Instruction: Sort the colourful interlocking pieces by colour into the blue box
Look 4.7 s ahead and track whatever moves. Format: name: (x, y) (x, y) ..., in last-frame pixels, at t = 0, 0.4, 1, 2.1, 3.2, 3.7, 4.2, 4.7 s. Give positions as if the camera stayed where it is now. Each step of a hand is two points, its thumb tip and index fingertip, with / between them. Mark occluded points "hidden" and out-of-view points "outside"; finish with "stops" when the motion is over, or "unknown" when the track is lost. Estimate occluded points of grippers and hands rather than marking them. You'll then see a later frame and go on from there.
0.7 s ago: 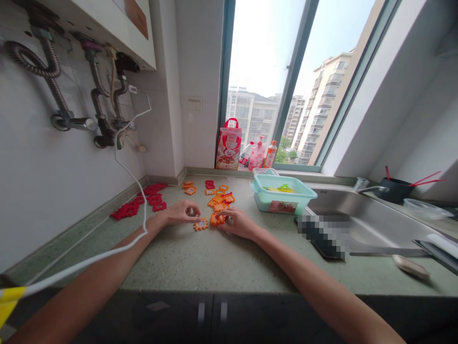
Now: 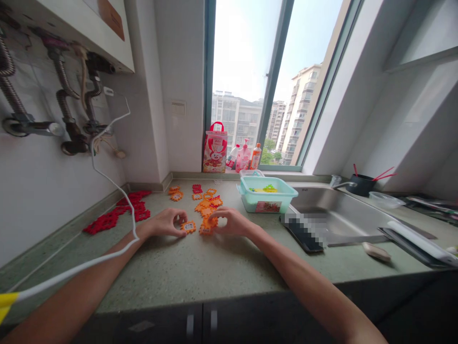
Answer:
small stack of orange toothed pieces: (209, 221) (278, 169) (270, 190) (270, 190) (270, 190) hidden hidden hidden
orange toothed square piece: (206, 230) (206, 230) (206, 230) (206, 230) (222, 199) hidden hidden hidden
small stack of orange toothed pieces: hidden hidden hidden hidden hidden hidden (211, 214) (221, 216)
left hand: (184, 234)/(184, 226) (186, 233)/(185, 224) (188, 212)/(188, 209) (188, 213)/(189, 205) (192, 212)/(199, 212) (190, 211)/(197, 211) (191, 221)/(200, 221) (197, 224)/(199, 223)
right hand: (215, 226)/(209, 220) (275, 176)/(280, 170) (229, 202)/(226, 198) (223, 211)/(225, 211) (226, 207)/(223, 201) (259, 182)/(260, 181) (214, 220)/(208, 214) (218, 222)/(216, 220)

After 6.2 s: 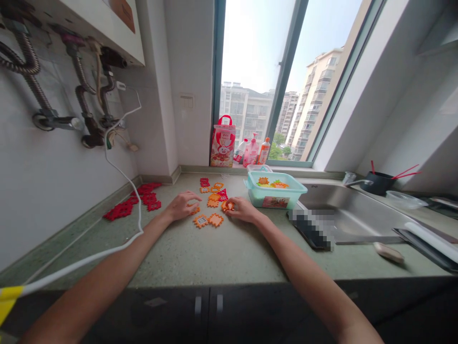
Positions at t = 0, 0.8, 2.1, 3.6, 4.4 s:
small stack of orange toothed pieces: (228, 206) (272, 170) hidden hidden hidden
orange interlocking piece: (195, 209) (195, 209) (197, 209) (212, 212) (203, 223)
left hand: (198, 204)/(201, 202) (198, 204)/(200, 202) (195, 216)/(198, 206) (206, 214)/(209, 205) (196, 198)/(198, 201)
right hand: (226, 212)/(227, 208) (267, 175)/(274, 170) (209, 224)/(202, 221) (213, 220)/(214, 215) (207, 233)/(205, 225)

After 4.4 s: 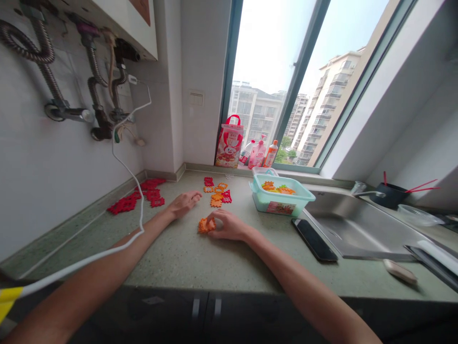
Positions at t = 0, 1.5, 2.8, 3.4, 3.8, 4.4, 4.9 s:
bunch of orange interlocking pieces: (217, 197) (211, 216) (210, 217) (206, 223) (215, 211) (214, 216) (204, 229)
left hand: (200, 197)/(202, 200) (217, 219)/(219, 204) (201, 214)/(204, 206) (204, 210)/(202, 202) (210, 222)/(208, 213) (211, 218)/(214, 202) (199, 187)/(204, 190)
right hand: (210, 234)/(208, 226) (255, 191)/(253, 185) (215, 220)/(214, 211) (209, 238)/(205, 233) (219, 212)/(219, 202) (216, 223)/(216, 216) (208, 243)/(204, 230)

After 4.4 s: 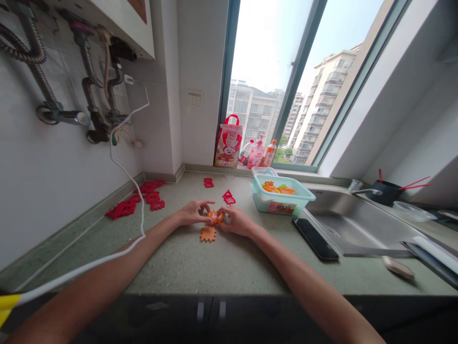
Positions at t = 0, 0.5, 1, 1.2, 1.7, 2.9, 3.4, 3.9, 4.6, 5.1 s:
bunch of orange interlocking pieces: (215, 218) (207, 232) (212, 219) (252, 183) (282, 189) hidden hidden hidden hidden hidden
red toothed square piece: (230, 200) (230, 200) (230, 200) (230, 200) (230, 200) (230, 206) (231, 206) (232, 206) (234, 209) (229, 214)
pile of red interlocking pieces: (137, 198) (137, 198) (137, 198) (137, 198) (137, 198) (176, 204) (204, 197) (207, 191) stops
red toothed square piece: hidden hidden hidden hidden hidden (173, 218) (192, 217) (195, 219) (200, 220) hidden
left hand: (213, 220)/(215, 203) (200, 189)/(205, 191) (201, 189)/(205, 190) (201, 189)/(204, 189) (203, 194)/(205, 195) (190, 205)/(192, 191) (219, 188)/(214, 183) (193, 210)/(186, 208) (200, 211)/(202, 211) (212, 226)/(215, 219)
right hand: (219, 225)/(218, 218) (211, 246)/(207, 233) (217, 228)/(215, 217) (254, 192)/(255, 185) (287, 184)/(292, 180) (231, 210)/(231, 209) (232, 211)/(232, 210) (233, 211)/(231, 210) (238, 210)/(233, 212) (233, 218)/(228, 216)

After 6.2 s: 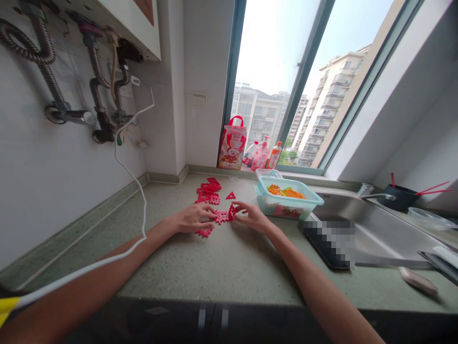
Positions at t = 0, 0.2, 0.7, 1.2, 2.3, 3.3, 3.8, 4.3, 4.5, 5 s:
red toothed square piece: (232, 212) (225, 217) (228, 218) (286, 182) (276, 190) (276, 190) hidden hidden hidden hidden
red toothed square piece: hidden hidden hidden hidden (228, 211) (228, 211) (257, 184) (293, 186) hidden hidden
left hand: (214, 228)/(218, 222) (214, 228)/(219, 218) (208, 213)/(214, 203) (202, 202)/(205, 197) (213, 229)/(221, 217) (213, 231)/(221, 222) (210, 219)/(216, 212) (210, 220)/(215, 212) (209, 221)/(215, 214) (213, 228)/(222, 217)
right hand: (233, 218)/(229, 207) (225, 223)/(222, 220) (226, 224)/(226, 219) (282, 185)/(288, 181) (226, 219)/(223, 211) (228, 215)/(227, 212) (257, 192)/(257, 185) (290, 186)/(296, 185) (284, 186)/(286, 183) (233, 217)/(225, 211)

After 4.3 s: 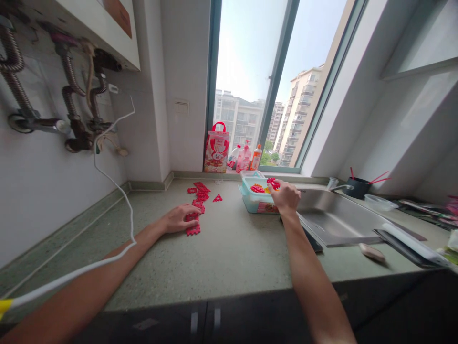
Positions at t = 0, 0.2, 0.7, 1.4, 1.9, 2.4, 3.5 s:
small stack of red toothed pieces: hidden hidden (213, 218) (217, 218) (209, 216) (217, 214) (226, 192)
left hand: (198, 222)/(203, 215) (197, 224)/(203, 216) (202, 230)/(210, 218) (201, 221)/(209, 220) (198, 215)/(202, 211) (194, 218)/(199, 217) (196, 211)/(197, 212)
right hand: (270, 184)/(276, 182) (265, 184)/(267, 181) (222, 218)/(213, 213) (224, 221)/(219, 215) (212, 222)/(211, 217) (217, 220)/(217, 214) (234, 199)/(231, 193)

